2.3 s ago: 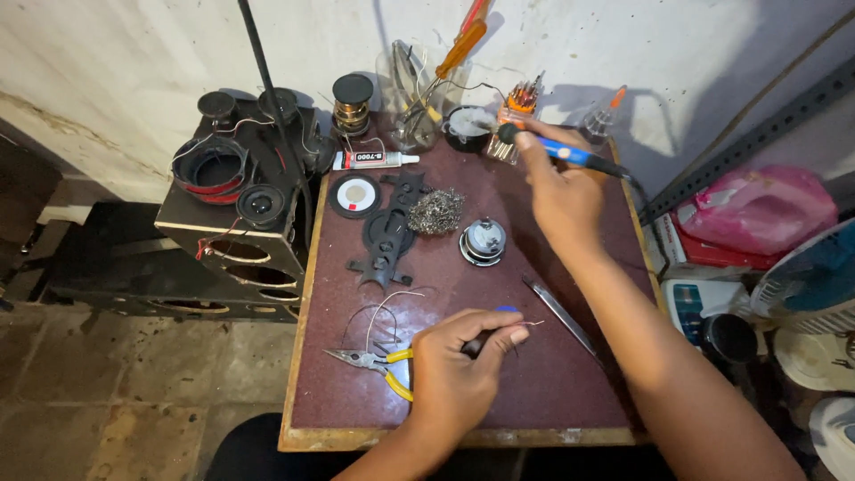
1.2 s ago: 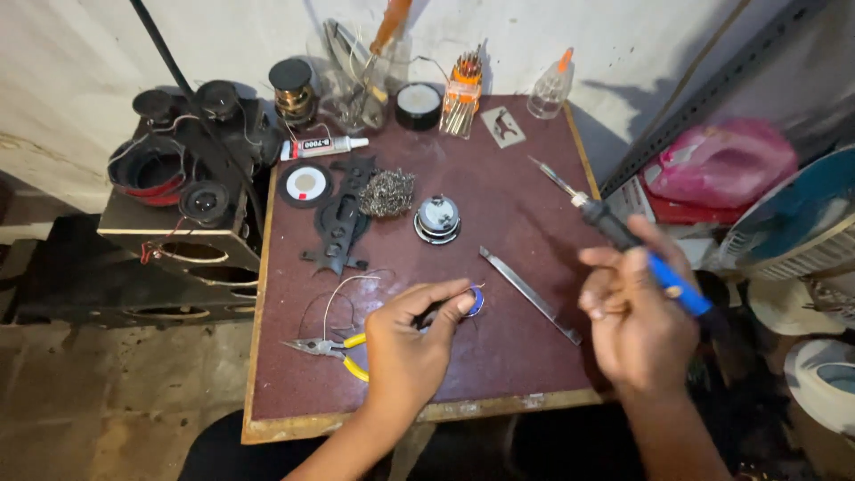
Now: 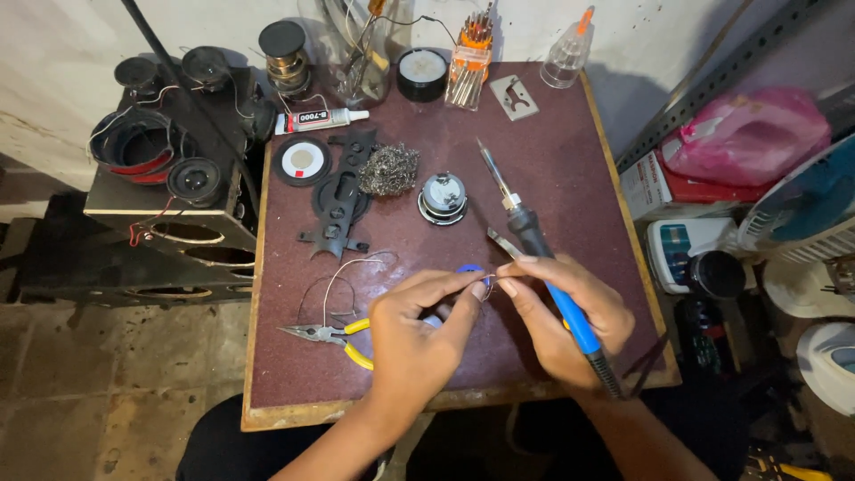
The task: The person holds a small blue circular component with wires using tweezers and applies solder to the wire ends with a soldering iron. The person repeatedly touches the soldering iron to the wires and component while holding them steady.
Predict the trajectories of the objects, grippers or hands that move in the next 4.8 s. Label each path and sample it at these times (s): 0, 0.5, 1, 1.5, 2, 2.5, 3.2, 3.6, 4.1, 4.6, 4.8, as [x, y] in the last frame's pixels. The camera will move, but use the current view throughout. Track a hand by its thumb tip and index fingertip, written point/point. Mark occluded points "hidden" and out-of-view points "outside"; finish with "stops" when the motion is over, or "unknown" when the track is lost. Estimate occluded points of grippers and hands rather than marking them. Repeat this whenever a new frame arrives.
blue-handled soldering iron: [537, 244] [531, 243] [520, 239] [519, 225] [523, 224] [524, 226] [615, 248] [594, 331] [592, 343] [587, 342] [585, 341]
left hand: [479, 287]/[486, 277] [482, 290]/[489, 284] [483, 289]/[489, 281] [493, 279]/[500, 274] [495, 280]/[501, 268] [497, 283]/[502, 269] [494, 277]/[495, 266] [489, 274]/[491, 264] [479, 268]/[481, 257] stops
right hand: [500, 281]/[515, 263] [496, 282]/[509, 265] [502, 278]/[516, 242] [508, 262]/[521, 228] [505, 263]/[523, 220] [507, 266]/[523, 219] [647, 283]/[623, 223] [610, 352]/[592, 310] [602, 360]/[586, 320] [598, 357]/[579, 319] [598, 357]/[580, 318]

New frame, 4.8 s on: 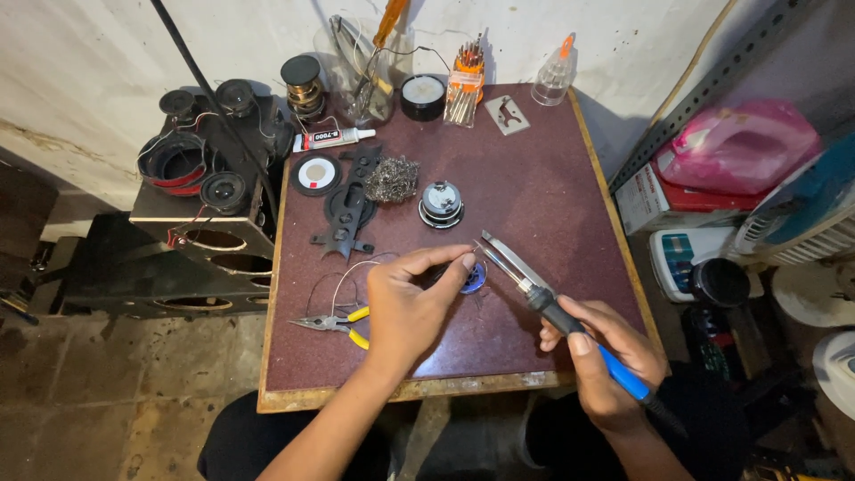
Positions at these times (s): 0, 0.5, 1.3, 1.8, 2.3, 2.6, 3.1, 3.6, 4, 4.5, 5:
right hand: [574, 332]/[558, 300] [572, 332]/[559, 299] [572, 334]/[560, 301] [574, 332]/[562, 299] [575, 331]/[563, 297] [577, 333]/[568, 299] [574, 338]/[562, 304] [569, 333]/[556, 302] [577, 331]/[567, 297] [593, 337]/[582, 301] [582, 335]/[572, 301]

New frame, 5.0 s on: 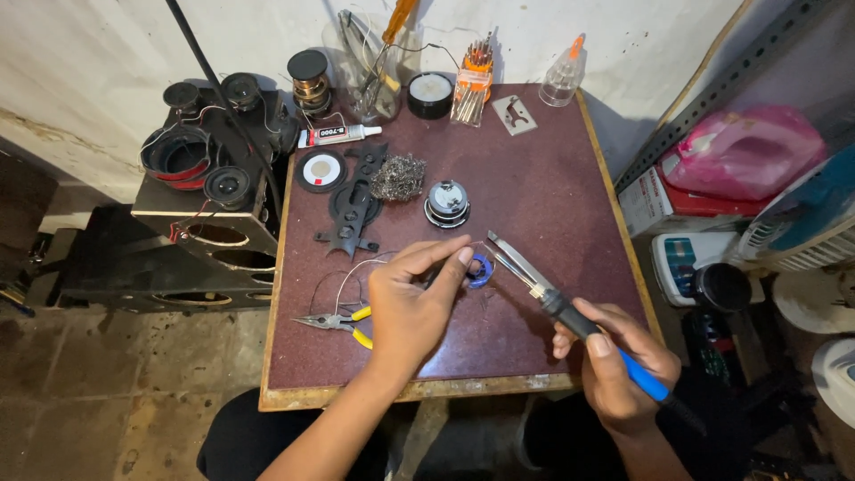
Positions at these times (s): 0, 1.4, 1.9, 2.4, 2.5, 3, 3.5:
blue-handled soldering iron: [573, 318] [549, 325] stops
right hand: [590, 338]/[580, 303] [558, 347]/[555, 309] [558, 342]/[555, 307] stops

